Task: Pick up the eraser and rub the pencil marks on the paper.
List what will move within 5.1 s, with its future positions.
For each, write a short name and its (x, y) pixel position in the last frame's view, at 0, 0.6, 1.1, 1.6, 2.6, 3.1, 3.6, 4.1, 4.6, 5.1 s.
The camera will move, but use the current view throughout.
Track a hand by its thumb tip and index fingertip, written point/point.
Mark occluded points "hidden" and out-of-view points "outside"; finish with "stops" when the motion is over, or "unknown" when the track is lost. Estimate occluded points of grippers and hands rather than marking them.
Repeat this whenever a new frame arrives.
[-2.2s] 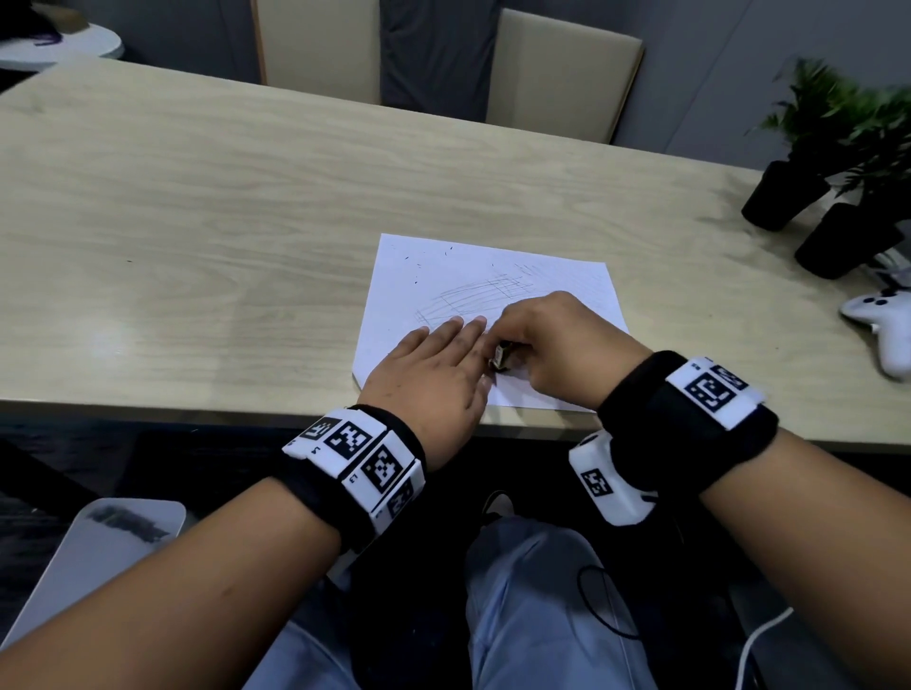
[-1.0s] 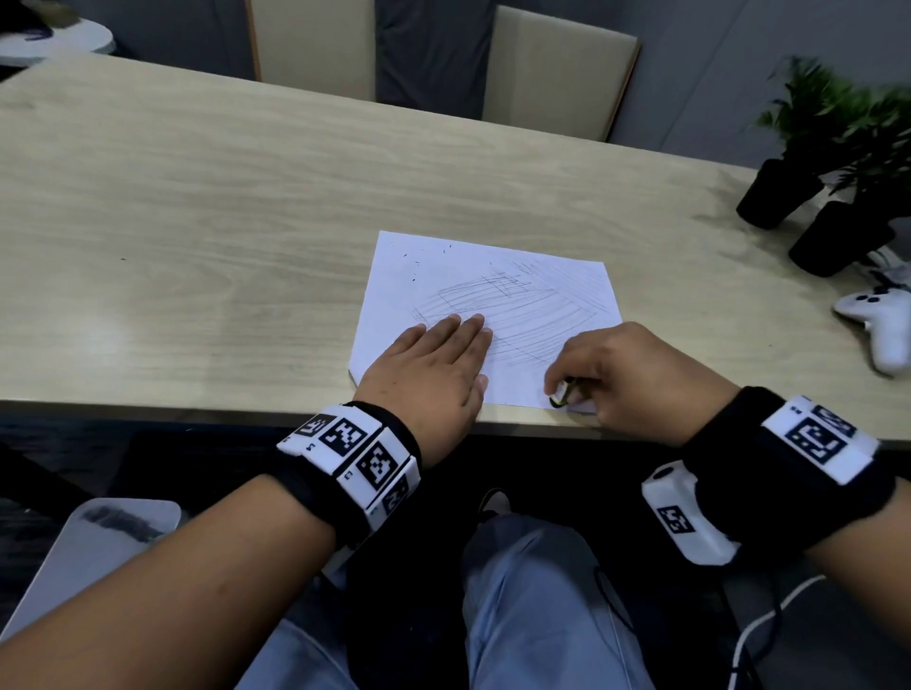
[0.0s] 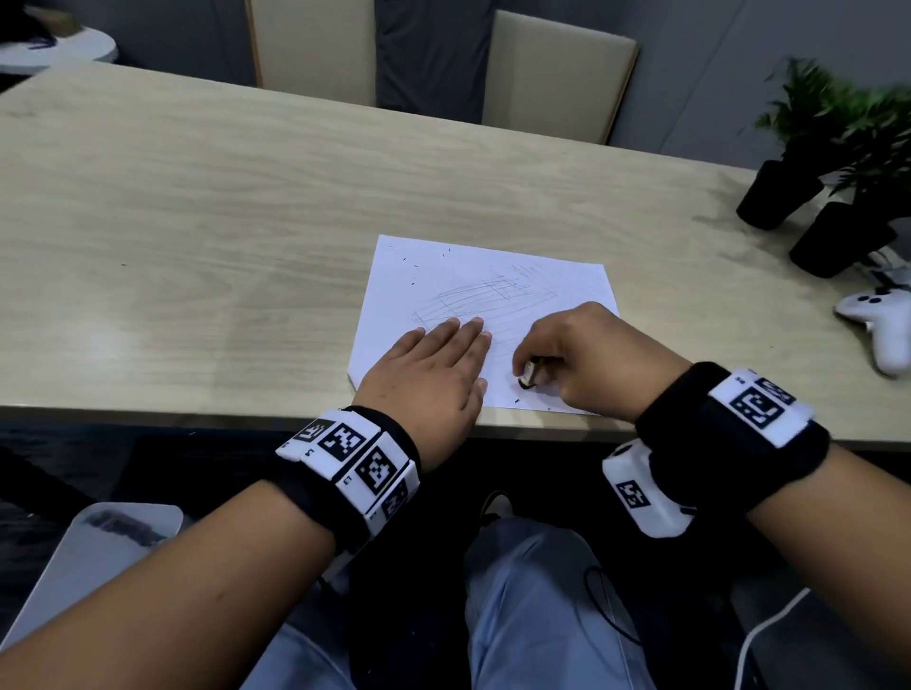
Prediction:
eraser with yellow and black sleeve: (531, 373) (553, 378) (572, 381) (562, 380) (552, 390) (524, 378) (521, 382) (521, 401) (524, 385) (536, 386)
left hand: (482, 369)/(488, 316) (483, 369)/(489, 316) (484, 369)/(490, 316) (483, 369)/(489, 315) (478, 357)/(474, 304) (470, 356)/(463, 304) (468, 354)/(463, 303) (466, 352)/(464, 302) (479, 361)/(465, 305) (479, 361)/(465, 304)
right hand: (538, 377)/(511, 379) (561, 384)/(534, 385) (592, 391)/(557, 393) (576, 385)/(545, 387) (552, 400)/(541, 401) (540, 384)/(510, 386) (537, 386)/(505, 388) (533, 402)/(508, 408) (537, 389)/(508, 391) (532, 393)/(524, 395)

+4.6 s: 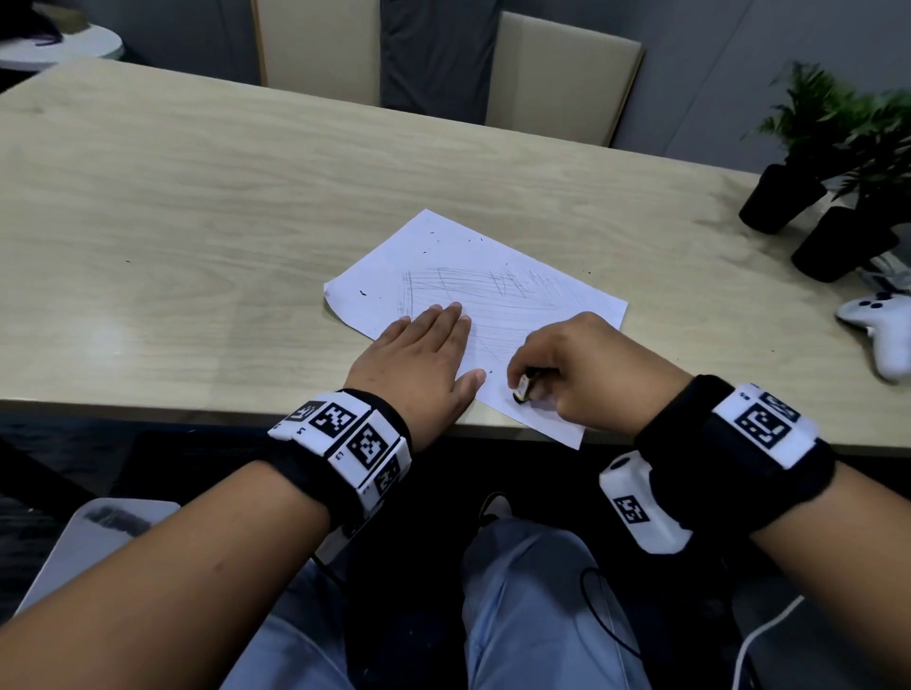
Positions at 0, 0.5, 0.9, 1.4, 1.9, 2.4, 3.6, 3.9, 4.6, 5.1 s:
eraser with yellow and black sleeve: (525, 386) (537, 387) (536, 389) (541, 372) (541, 379) (529, 374) (500, 382) (513, 384) stops
right hand: (538, 390)/(508, 392) (532, 393)/(525, 396) (528, 396)/(516, 397) (536, 377)/(522, 381) (539, 386)/(525, 392) (523, 376)/(513, 381) (503, 384)/(483, 387) (520, 390)/(492, 393) (525, 392)/(500, 396) (532, 395)/(503, 398)

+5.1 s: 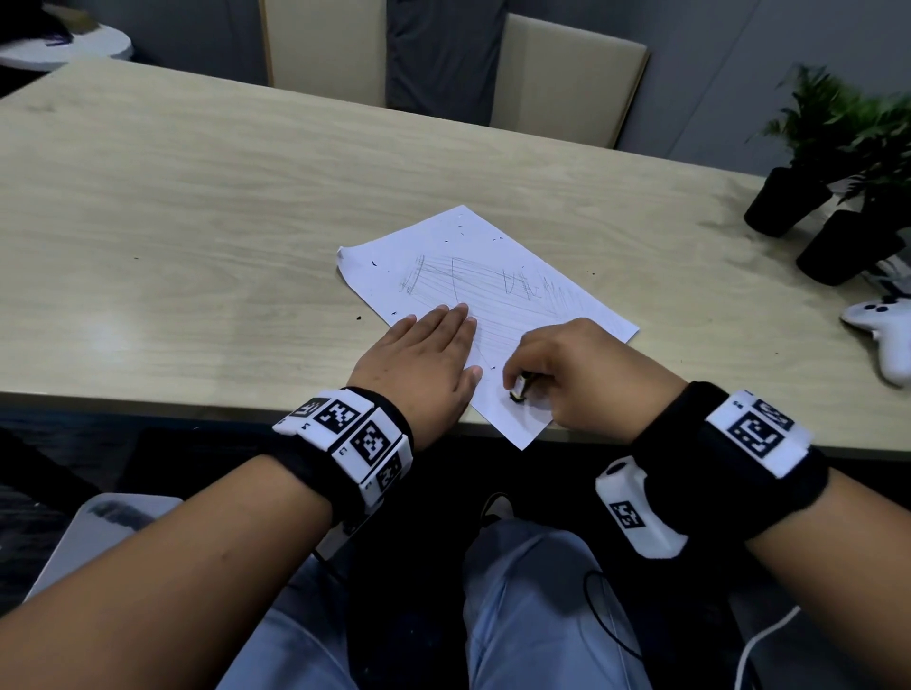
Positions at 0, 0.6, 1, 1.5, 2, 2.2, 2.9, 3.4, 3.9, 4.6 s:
eraser with yellow and black sleeve: (522, 386) (520, 384) (538, 389) (534, 383) (518, 386) (507, 369) (519, 365) (572, 349) (583, 370) (580, 361)
left hand: (476, 357)/(472, 303) (474, 356)/(473, 303) (474, 355)/(473, 304) (472, 355)/(473, 304) (470, 354)/(474, 304) (471, 353)/(475, 303) (490, 369)/(474, 307) (492, 361)/(480, 299) (520, 382)/(495, 315) (523, 389)/(496, 316)
right hand: (535, 395)/(507, 397) (531, 388)/(504, 390) (552, 393)/(524, 401) (544, 386)/(517, 393) (529, 388)/(507, 397) (511, 375)/(491, 379) (532, 370)/(506, 368) (567, 357)/(551, 348) (572, 378)/(563, 377) (569, 366)/(556, 356)

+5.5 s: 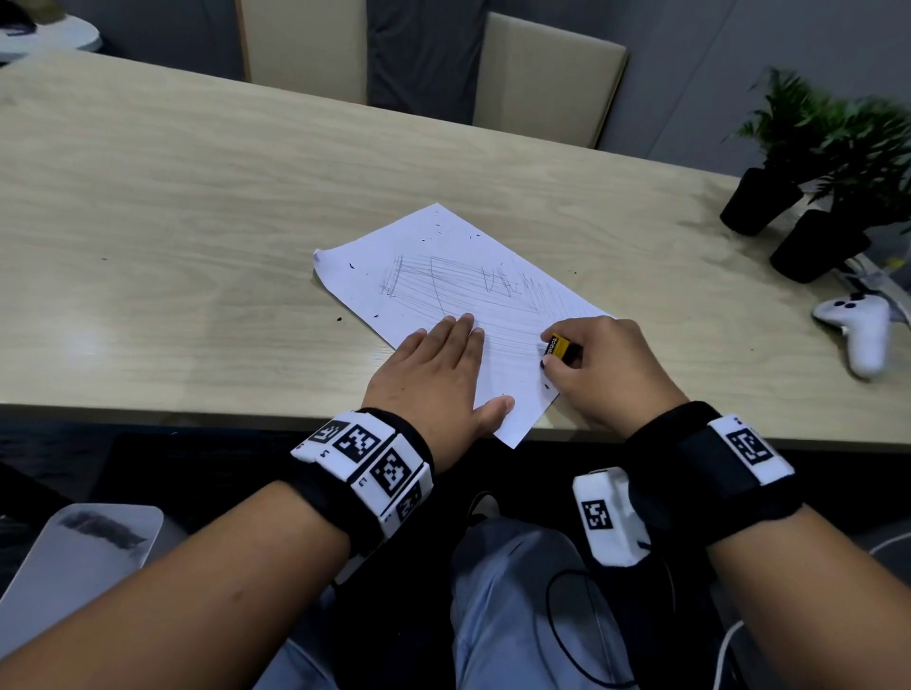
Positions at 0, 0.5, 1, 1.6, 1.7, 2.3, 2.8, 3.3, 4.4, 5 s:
eraser with yellow and black sleeve: (561, 349) (543, 375) (545, 388) (545, 398) (560, 389) (521, 362) (528, 358) (546, 344) (550, 349) (507, 356)
left hand: (507, 387)/(479, 315) (508, 387)/(478, 315) (509, 388)/(479, 317) (509, 388)/(479, 315) (507, 388)/(480, 316) (508, 389)/(476, 315) (509, 389)/(476, 314) (509, 388)/(477, 315) (494, 386)/(447, 302) (497, 387)/(446, 304)
right hand: (551, 355)/(542, 351) (536, 381)/(521, 359) (531, 397)/(515, 371) (542, 403)/(521, 380) (551, 395)/(530, 374) (518, 370)/(512, 357) (521, 365)/(516, 367) (540, 349)/(543, 356) (544, 355)/(549, 361) (508, 361)/(511, 367)

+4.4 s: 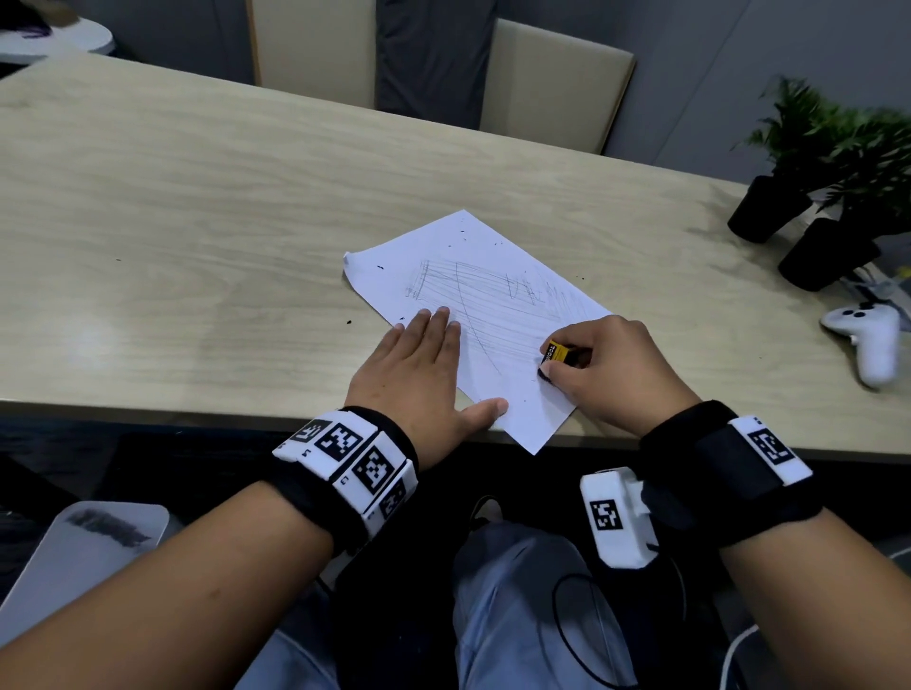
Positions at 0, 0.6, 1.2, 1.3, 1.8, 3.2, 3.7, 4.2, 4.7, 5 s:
eraser with yellow and black sleeve: (558, 354) (516, 361) (538, 346) (514, 351) (500, 355) (484, 344) (506, 346) (486, 331) (475, 328) (506, 355)
right hand: (553, 361)/(558, 366) (516, 366)/(519, 372) (532, 353)/(539, 368) (511, 360)/(509, 369) (496, 360)/(495, 365) (486, 351)/(466, 350) (503, 355)/(485, 349) (488, 344)/(471, 339) (477, 337)/(459, 334) (507, 359)/(488, 358)

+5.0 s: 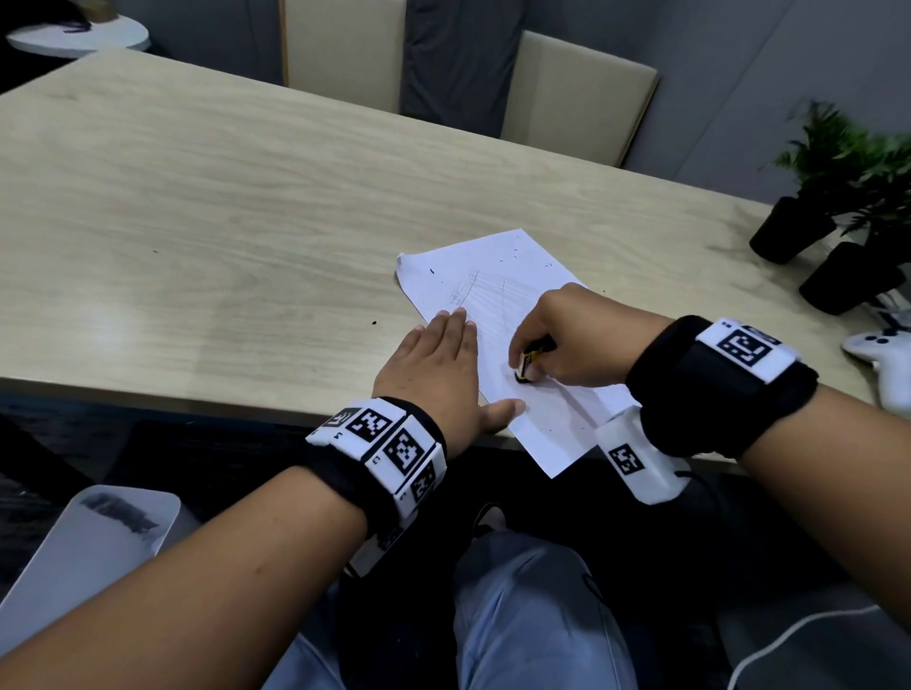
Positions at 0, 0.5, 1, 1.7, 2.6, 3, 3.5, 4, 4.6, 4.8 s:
eraser with yellow and black sleeve: (528, 363) (529, 359) (535, 363) (487, 323) (522, 323) (537, 365) (528, 367) (532, 376) (513, 347) (510, 326)
white paper sheet with pencil marks: (522, 333) (522, 333) (522, 333) (522, 333) (573, 355) (574, 358) (574, 358) (574, 358) (574, 358) (564, 339)
left hand: (522, 392)/(470, 309) (522, 393)/(470, 310) (522, 394)/(470, 309) (522, 394)/(472, 309) (511, 379)/(494, 317) (499, 369)/(492, 316) (496, 366)/(495, 317) (494, 366)/(492, 318) (492, 365)/(494, 317) (487, 356)/(488, 306)
right hand: (529, 367)/(509, 365) (531, 361)/(511, 362) (541, 367)/(518, 367) (496, 328)/(473, 326) (519, 331)/(507, 327) (543, 371)/(519, 366) (535, 373)/(509, 370) (541, 383)/(515, 380) (522, 355)/(500, 351) (506, 334)/(493, 334)

